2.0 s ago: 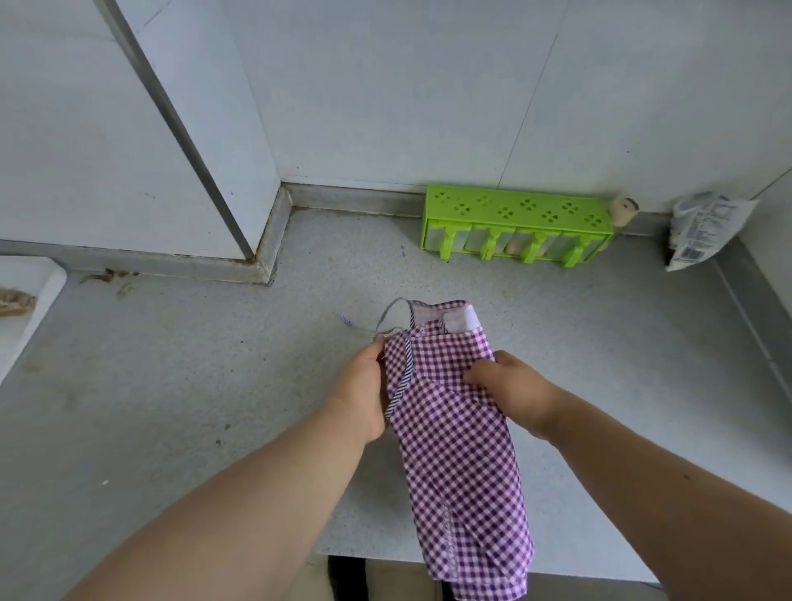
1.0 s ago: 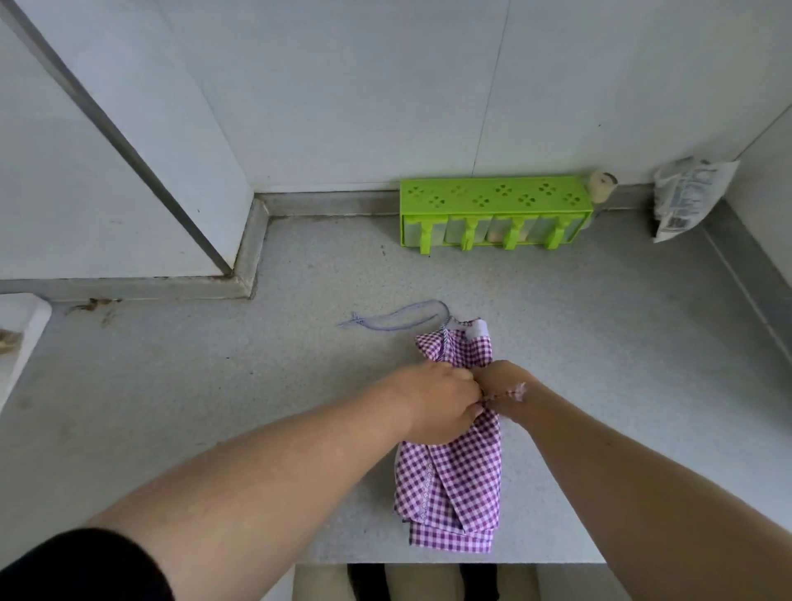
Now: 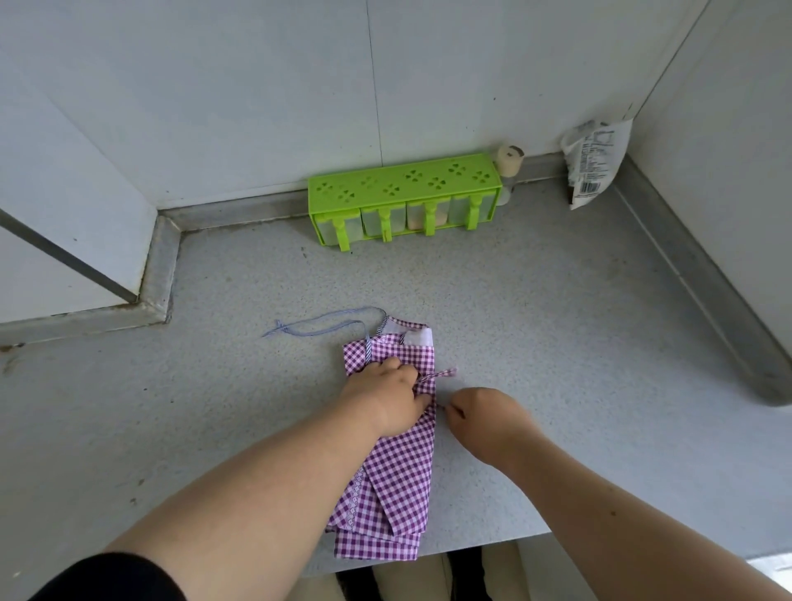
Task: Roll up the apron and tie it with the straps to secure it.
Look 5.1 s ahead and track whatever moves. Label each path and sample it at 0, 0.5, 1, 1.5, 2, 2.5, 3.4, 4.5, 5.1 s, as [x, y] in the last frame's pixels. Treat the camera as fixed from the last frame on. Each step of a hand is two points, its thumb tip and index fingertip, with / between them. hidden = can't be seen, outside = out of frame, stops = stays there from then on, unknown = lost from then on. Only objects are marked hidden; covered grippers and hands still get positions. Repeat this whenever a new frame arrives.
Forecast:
left hand: [428, 393]/[408, 375] [422, 381]/[422, 399] [440, 394]/[424, 397] [439, 391]/[427, 390] [427, 391]/[422, 393] [426, 382]/[422, 383] [427, 379]/[417, 388] [423, 366]/[420, 374] [427, 381]/[424, 386]
right hand: [451, 401]/[459, 422] [458, 372]/[465, 382] [433, 375]/[446, 388] [434, 394]/[435, 383] [444, 375]/[441, 373] [434, 399]/[424, 395] [429, 402]/[442, 407] [439, 406]/[441, 418] [444, 384]/[432, 392]

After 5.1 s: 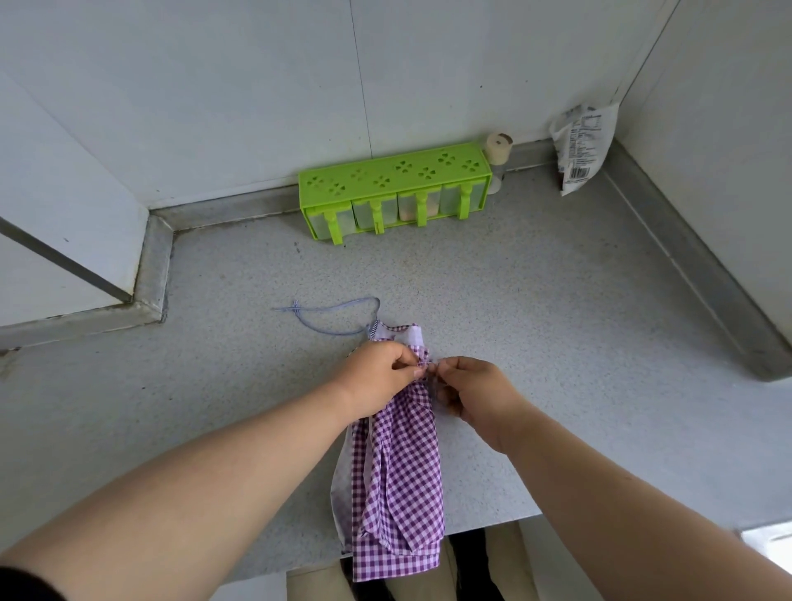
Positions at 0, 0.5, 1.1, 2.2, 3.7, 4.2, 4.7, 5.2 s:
purple checkered apron: [396, 451] [393, 453] [394, 453] [393, 452] [407, 463] stops
left hand: [422, 369]/[420, 373] [419, 366]/[417, 370] [419, 366]/[417, 369] [422, 372]/[423, 370] [423, 369]/[434, 369] [415, 368]/[415, 376] [408, 371]/[407, 379] [357, 339]/[365, 358]
right hand: [440, 372]/[427, 379] [449, 339]/[427, 373] [432, 387]/[423, 387] [428, 366]/[419, 374] [435, 374]/[441, 383] [431, 382]/[445, 395] [436, 395]/[447, 408] [393, 381]/[385, 355]

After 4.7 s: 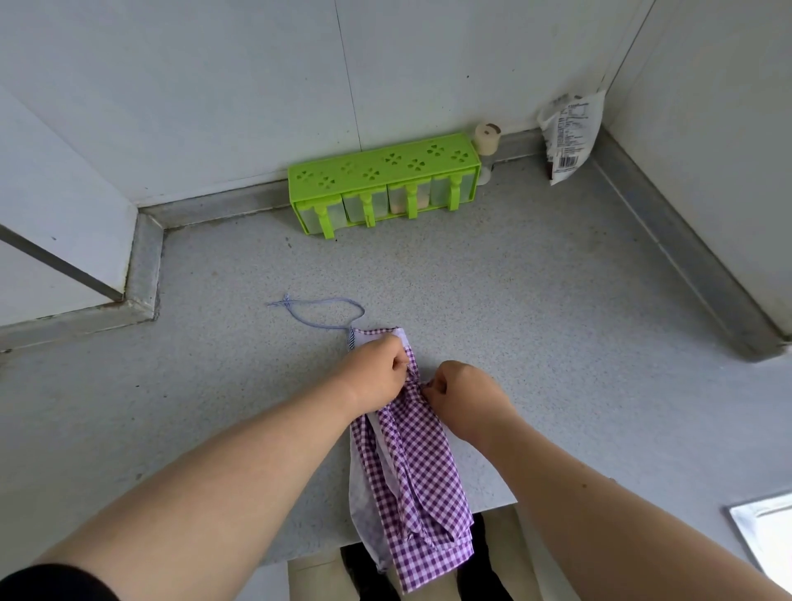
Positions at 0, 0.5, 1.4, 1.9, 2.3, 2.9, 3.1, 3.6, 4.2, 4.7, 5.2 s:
purple checkered apron: [407, 456] [403, 455] [422, 464] [413, 479] [397, 498] [336, 464] [314, 441] [288, 495] [254, 485] [308, 447] [297, 450]
left hand: [402, 362]/[401, 369] [350, 332]/[360, 351] [345, 326]/[350, 325] [347, 342]/[345, 338] [337, 360]/[327, 368] [230, 261]/[235, 291] [179, 213]/[210, 247] [162, 242]/[194, 264] [192, 253]/[209, 262] [196, 229]/[212, 233] [215, 232]/[230, 276]
right hand: [430, 384]/[442, 396] [386, 372]/[379, 346] [345, 323]/[351, 334] [341, 324]/[340, 343] [341, 327]/[334, 348] [336, 260]/[321, 264] [320, 252]/[325, 247] [288, 245]/[280, 241] [233, 312]/[218, 297] [234, 274]/[219, 270] [229, 263]/[229, 296]

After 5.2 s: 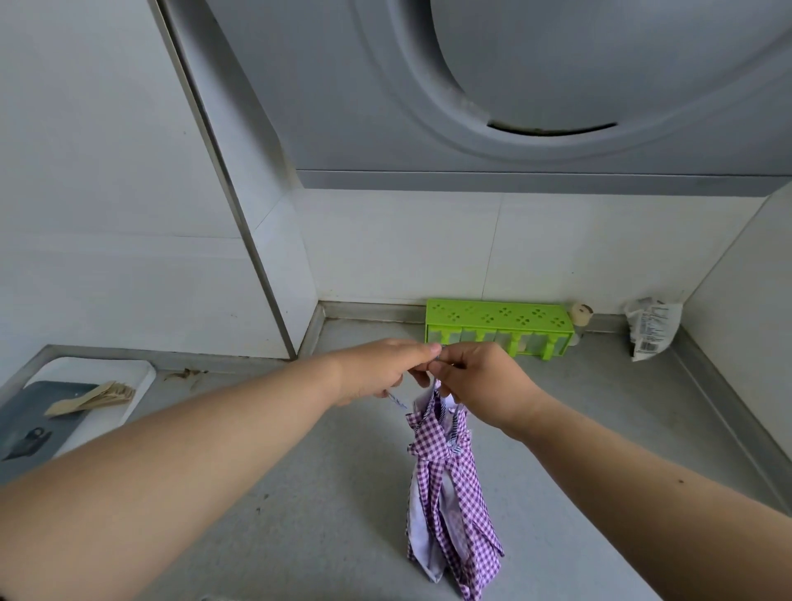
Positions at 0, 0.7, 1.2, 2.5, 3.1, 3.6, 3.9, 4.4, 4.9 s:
purple checkered apron: [449, 489] [448, 489] [445, 490] [438, 495] [439, 492] [444, 494] [447, 505] [452, 511] [452, 510]
left hand: [437, 346]/[436, 371] [431, 378]/[428, 384] [423, 384]/[418, 389] [408, 391]/[409, 390] [391, 371]/[413, 383] [408, 379]/[423, 382] [428, 393]/[440, 393] [427, 405]/[422, 400] [425, 396]/[426, 398]
right hand: [435, 363]/[431, 381] [439, 367]/[449, 377] [448, 380]/[426, 369] [416, 392]/[422, 388] [438, 384]/[431, 395] [461, 376]/[446, 384] [459, 373]/[441, 389] [441, 373]/[435, 397] [444, 395]/[428, 397]

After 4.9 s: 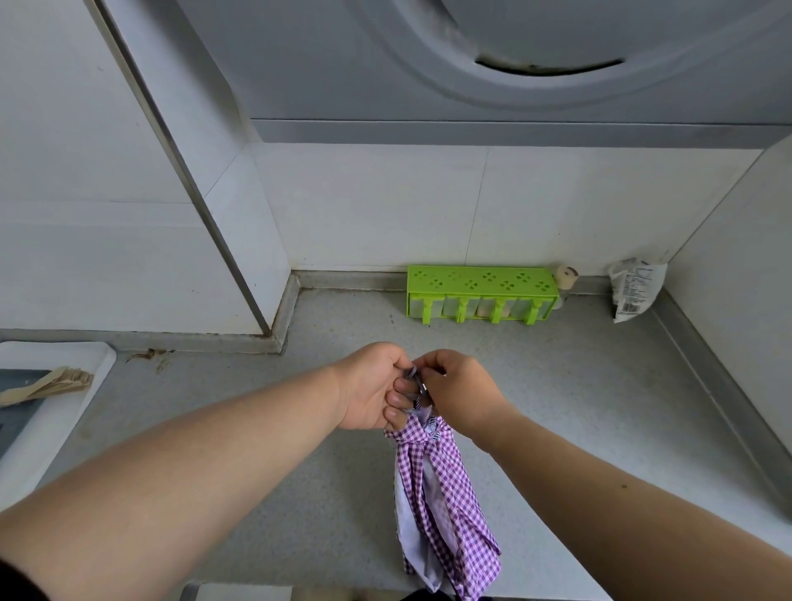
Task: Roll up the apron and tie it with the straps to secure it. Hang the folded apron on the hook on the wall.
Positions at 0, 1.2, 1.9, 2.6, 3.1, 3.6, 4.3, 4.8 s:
purple checkered apron: [439, 489] [442, 492] [442, 486] [439, 486] [435, 488] [439, 487] [367, 410] [292, 397]
left hand: [409, 372]/[409, 375] [421, 374]/[422, 375] [427, 371]/[421, 378] [399, 350]/[400, 359] [384, 337]/[385, 348] [418, 386]/[426, 389] [393, 303]/[386, 336] [277, 256]/[272, 282]
right hand: [428, 371]/[412, 374] [428, 362]/[424, 371] [441, 367]/[435, 367] [430, 369]/[433, 376] [426, 389]/[431, 397] [436, 359]/[429, 355] [429, 302]/[407, 287] [263, 276]/[295, 274]

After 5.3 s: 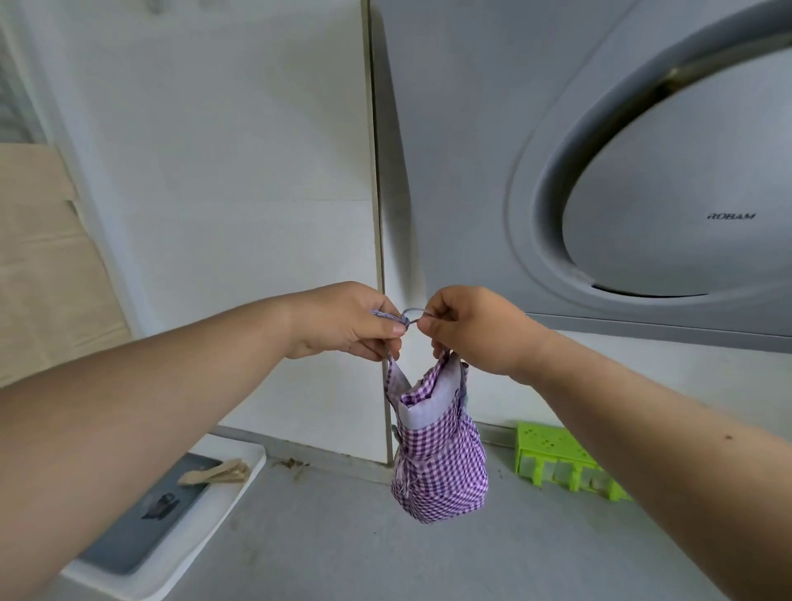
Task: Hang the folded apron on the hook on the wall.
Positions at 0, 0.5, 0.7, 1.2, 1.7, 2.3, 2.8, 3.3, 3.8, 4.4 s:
purple checkered apron: [436, 446] [362, 386] [354, 367] [263, 288] [218, 231] [194, 157] [169, 136] [181, 156] [191, 149] [180, 159]
left hand: [404, 329]/[403, 335] [371, 250]/[363, 245] [346, 218]/[329, 212] [246, 179]/[258, 187] [185, 117]/[208, 141] [157, 80]/[160, 82] [114, 57]/[123, 60] [129, 84]/[136, 83] [147, 96]/[159, 109] [136, 113]/[164, 117]
right hand: [420, 317]/[428, 328] [362, 247]/[377, 258] [333, 213]/[348, 225] [236, 122]/[252, 142] [195, 76]/[220, 97] outside/[180, 9] outside outside [160, 50]/[179, 62] [148, 90]/[162, 111]

